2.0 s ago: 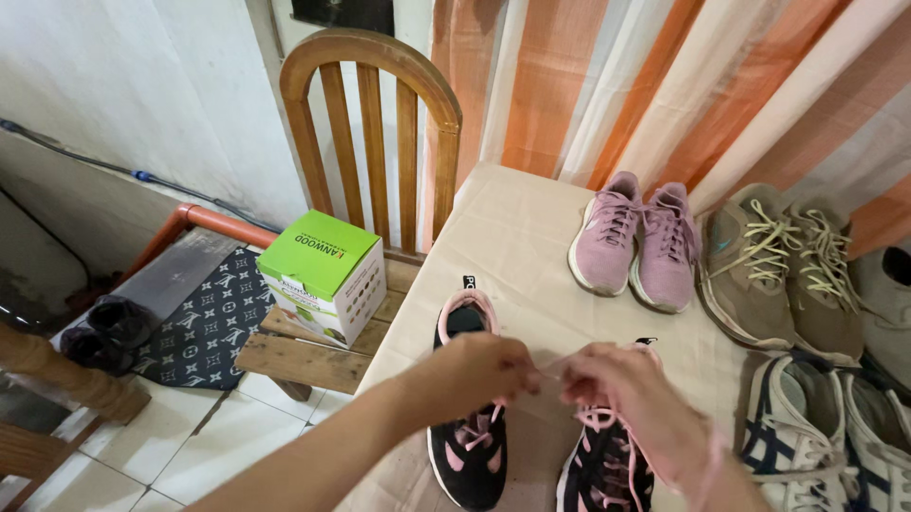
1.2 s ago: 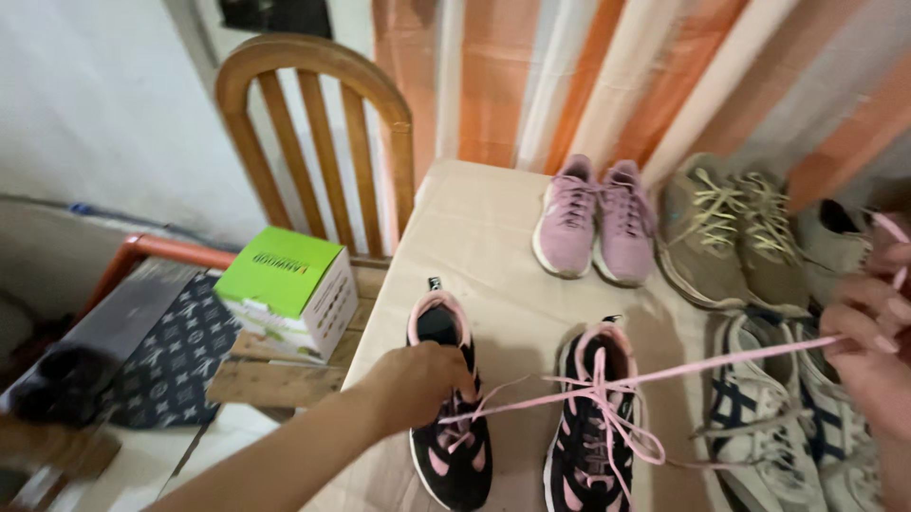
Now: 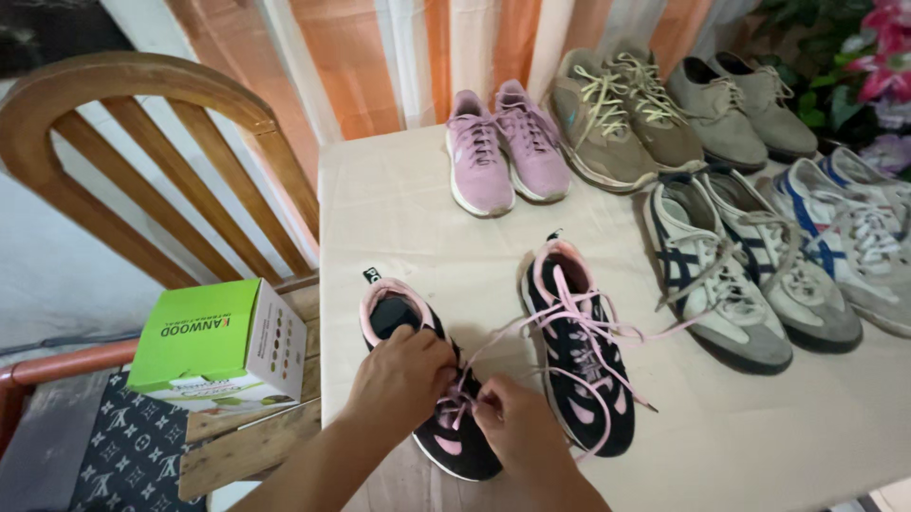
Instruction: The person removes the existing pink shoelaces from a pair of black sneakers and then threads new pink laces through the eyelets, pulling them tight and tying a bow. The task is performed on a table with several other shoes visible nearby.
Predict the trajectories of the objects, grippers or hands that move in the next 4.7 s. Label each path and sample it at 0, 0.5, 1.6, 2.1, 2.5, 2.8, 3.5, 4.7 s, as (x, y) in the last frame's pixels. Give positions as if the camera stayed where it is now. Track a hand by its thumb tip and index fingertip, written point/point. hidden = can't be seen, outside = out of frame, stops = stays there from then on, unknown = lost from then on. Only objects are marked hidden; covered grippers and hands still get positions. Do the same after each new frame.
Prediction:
right hand: (476, 405)/(485, 400) (474, 384)/(477, 386) (474, 385)/(480, 384) (475, 389)/(484, 392) (470, 381)/(477, 386) (467, 378)/(474, 381) stops

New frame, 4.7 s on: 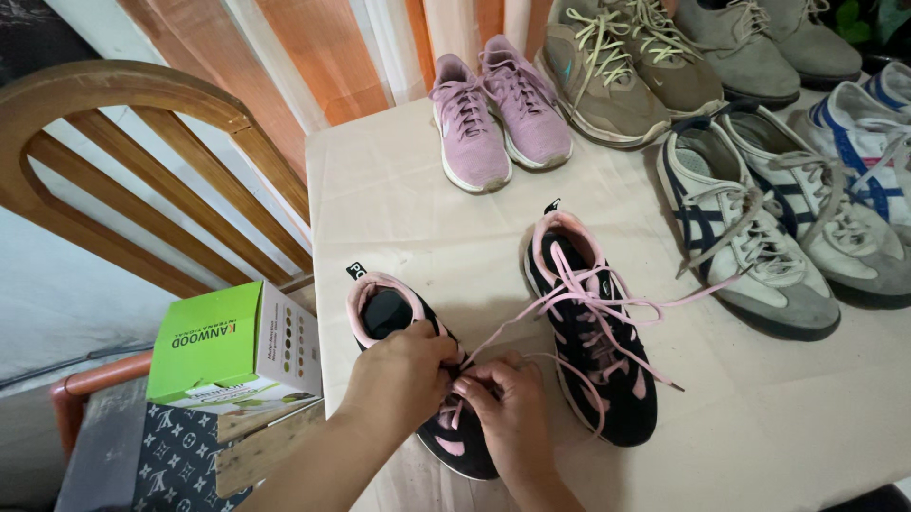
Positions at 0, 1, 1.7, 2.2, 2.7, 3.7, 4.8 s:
black and pink sneaker: (424, 378) (427, 379) (416, 370) (420, 372) (426, 380) (372, 382) (398, 401)
pink shoelace: (461, 370) (445, 353) (398, 307) (344, 274) (351, 249) (477, 312) (419, 386)
left hand: (444, 373)/(449, 361) (351, 261)/(346, 266) (166, 135)/(165, 144) outside outside (457, 356)/(465, 343) (383, 413)/(391, 390)
right hand: (457, 383)/(467, 383) (464, 418)/(493, 334) (467, 430)/(485, 330) (479, 424)/(481, 357) (476, 440)/(490, 382) (481, 188)/(460, 226) (414, 370)/(424, 376)

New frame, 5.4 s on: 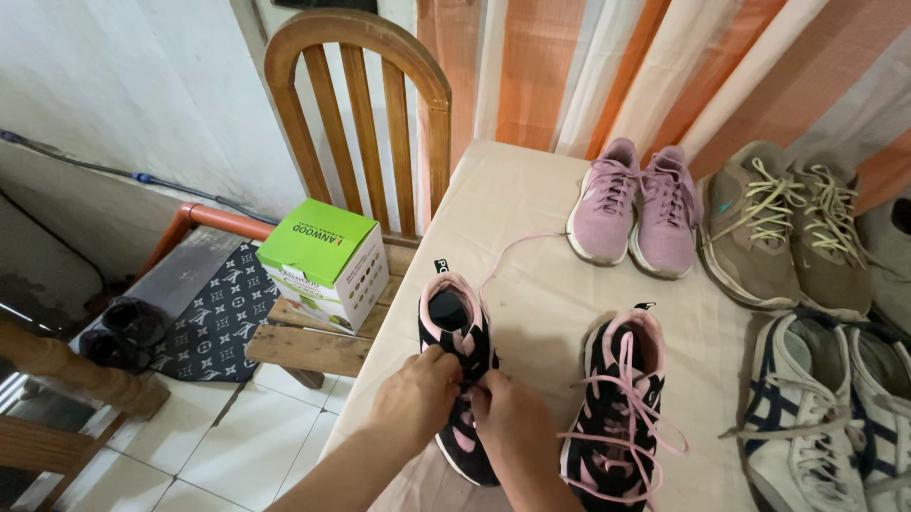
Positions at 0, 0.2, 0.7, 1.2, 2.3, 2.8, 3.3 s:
black and pink sneaker: (460, 378) (465, 377) (473, 384) (475, 382) (487, 375) (476, 383) (478, 390)
black and pink sneaker: (616, 415) (616, 415) (616, 415) (580, 412) (552, 398) (544, 411) (555, 424)
pink shoelace: (465, 384) (469, 386) (516, 244) stops
left hand: (452, 390)/(453, 384) (453, 387)/(454, 378) (478, 371)/(467, 331) (463, 354)/(469, 344) (527, 410)/(523, 330) (531, 400)/(530, 324) (545, 372)/(558, 307)
right hand: (473, 386)/(482, 393) (474, 388)/(480, 397) (506, 385)/(549, 354) (570, 384)/(601, 365) (514, 401)/(550, 329) (517, 400)/(546, 333) (538, 366)/(581, 312)

